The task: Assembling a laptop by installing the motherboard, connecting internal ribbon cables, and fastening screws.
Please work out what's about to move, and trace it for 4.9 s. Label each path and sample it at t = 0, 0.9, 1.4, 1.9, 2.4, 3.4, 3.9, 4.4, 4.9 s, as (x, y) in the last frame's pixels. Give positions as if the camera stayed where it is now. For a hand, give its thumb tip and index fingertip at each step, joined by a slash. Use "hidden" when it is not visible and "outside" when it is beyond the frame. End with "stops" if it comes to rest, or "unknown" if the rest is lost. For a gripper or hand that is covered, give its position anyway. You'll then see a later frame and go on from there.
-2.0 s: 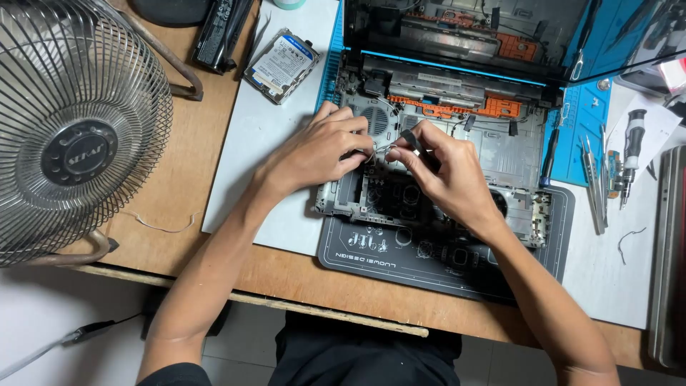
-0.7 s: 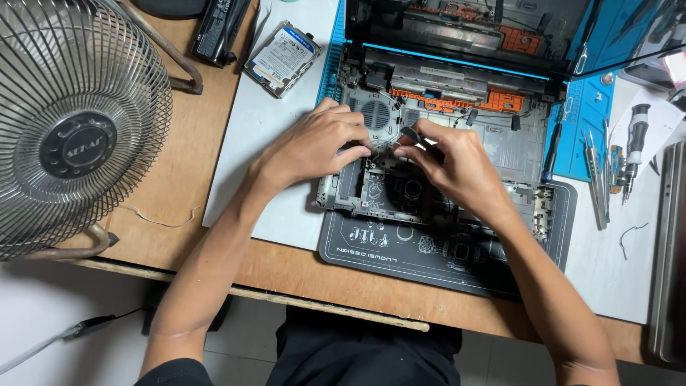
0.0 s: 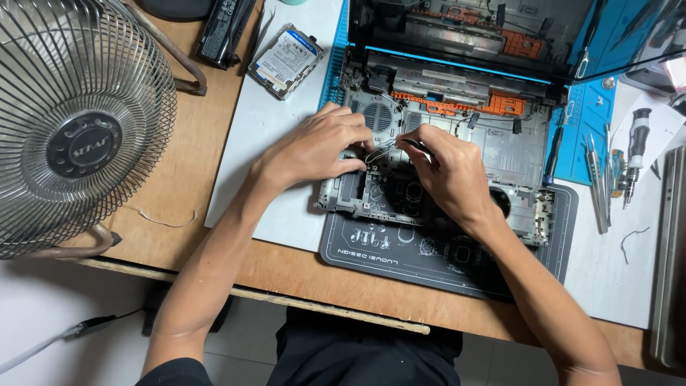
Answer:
open disassembled laptop: (446, 116) (456, 117) (458, 115) (457, 116) (455, 116) (461, 116) stops
black pry tool: (418, 147) (416, 148) (411, 130) (405, 138) (434, 265) hidden hidden hidden hidden
thin white antenna cable: (381, 152) (398, 151) (397, 139) (400, 150) (402, 161) (401, 153) (397, 151) (401, 152) (377, 183)
left hand: (365, 168)/(371, 150) (356, 219)/(394, 148) (364, 215)/(399, 137) (364, 212)/(396, 153) (374, 217)/(398, 142) (367, 202)/(406, 134) (365, 200)/(405, 132) (367, 202)/(411, 147) (371, 201)/(399, 155)
right hand: (402, 145)/(402, 145) (396, 156)/(402, 152) (399, 145)/(402, 143) (394, 152)/(385, 149) (415, 253)/(415, 246) (394, 203)/(373, 169) (396, 192)/(374, 167) (391, 175)/(377, 170) (381, 217)/(372, 202)

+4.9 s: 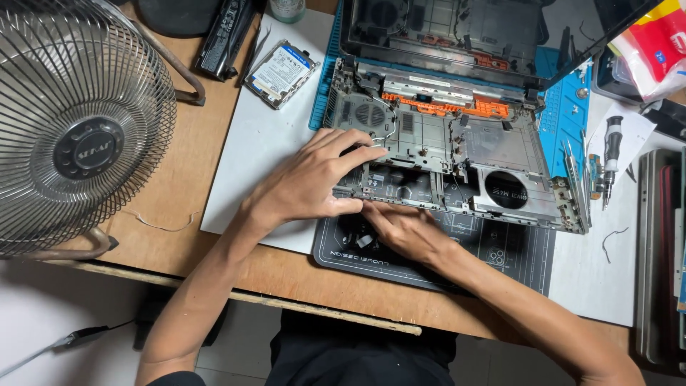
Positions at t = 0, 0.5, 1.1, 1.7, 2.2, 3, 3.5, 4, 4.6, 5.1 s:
black pry tool: hidden (363, 287) (369, 283) (368, 280) (389, 236) (425, 163) (426, 137) (410, 141) (406, 145) (413, 139)
thin white antenna cable: (368, 188) (350, 223) (349, 235) (349, 236) (355, 230) stops
left hand: (360, 202)/(385, 158) (356, 205)/(379, 161) (355, 210)/(378, 165) (351, 213)/(376, 169) (349, 219)/(371, 168) (373, 192)/(367, 161) (371, 178)/(364, 165) (366, 175)/(359, 168) (367, 175)/(363, 165) (366, 176)/(367, 161)
right hand: (372, 221)/(363, 206) (357, 261)/(346, 248) (346, 284)/(342, 278) (344, 280)/(333, 277) (407, 274)/(386, 250) (418, 164)/(413, 158) (405, 138)/(399, 130) (397, 142)/(389, 138) (395, 147)/(392, 141) (400, 144)/(399, 137)

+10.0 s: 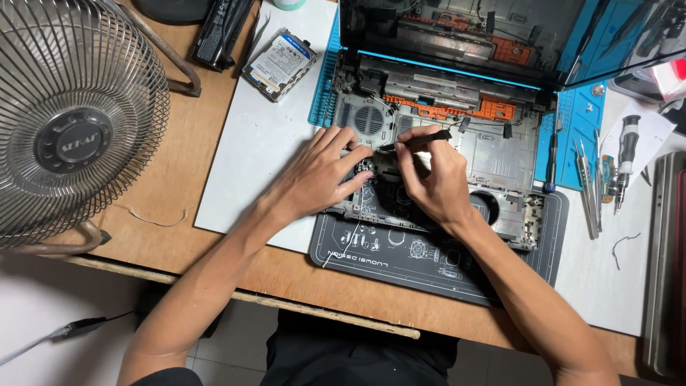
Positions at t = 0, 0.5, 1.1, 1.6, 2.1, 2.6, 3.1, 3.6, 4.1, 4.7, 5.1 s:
black pry tool: (416, 142) (403, 150) (406, 146) (399, 148) (434, 127) (425, 132) (416, 135) (415, 136) (415, 136) (411, 139) (422, 132)
right hand: (404, 146)/(404, 142) (393, 153)/(387, 151) (395, 150)/(386, 152) (393, 150)/(382, 152) (420, 132)/(416, 127) (412, 136)/(408, 131) (403, 142)/(399, 137) (402, 142)/(398, 138) (400, 142)/(396, 138) (402, 145)/(395, 143) (410, 138)/(405, 132)

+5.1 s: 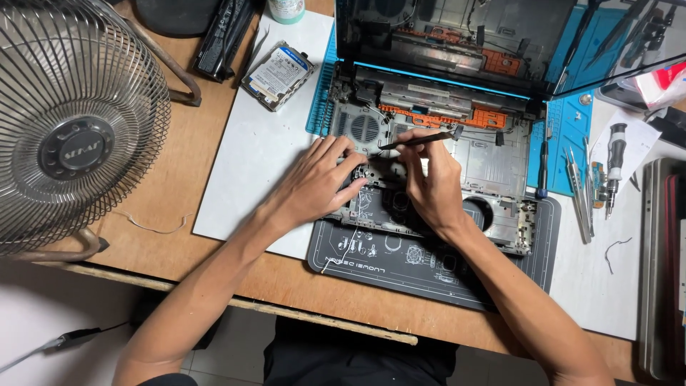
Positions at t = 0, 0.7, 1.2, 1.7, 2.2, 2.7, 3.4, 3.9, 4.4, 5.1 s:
black pry tool: (416, 140) (396, 155) (393, 155) (437, 123) (425, 130) (411, 144) (400, 146) (445, 114) (439, 121) (438, 121)
left hand: (363, 179)/(361, 166) (362, 177)/(359, 170) (362, 178)/(356, 173) (366, 178)/(366, 165) (372, 183)/(372, 160) (373, 182)/(371, 162) (374, 182)/(365, 166) (384, 169)/(379, 143) (348, 124)/(366, 112) (333, 107)/(353, 65)
right hand: (404, 146)/(400, 140) (392, 158)/(380, 157) (390, 158)/(377, 160) (426, 128)/(425, 121) (408, 139)/(407, 131) (403, 151)/(395, 151) (399, 153)/(388, 150) (426, 123)/(429, 115) (422, 125)/(426, 119) (418, 126)/(425, 121)

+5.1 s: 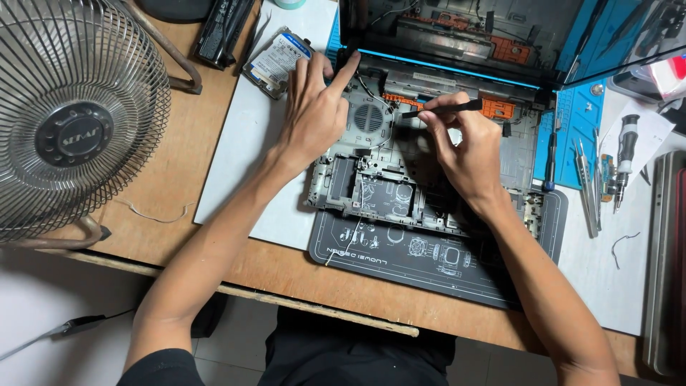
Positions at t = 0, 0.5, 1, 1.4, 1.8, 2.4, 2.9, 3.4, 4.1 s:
black pry tool: (443, 109) (401, 94) (394, 86) (388, 77) (373, 63) (388, 47) (382, 50) (379, 53) (384, 60)
right hand: (422, 115)/(430, 109) (382, 99)/(376, 90) (380, 87)/(370, 83) (375, 78)/(371, 74) (360, 68)/(360, 64) (375, 56)/(372, 55) (370, 60)/(365, 57) (368, 63)/(364, 58) (373, 70)/(364, 64)

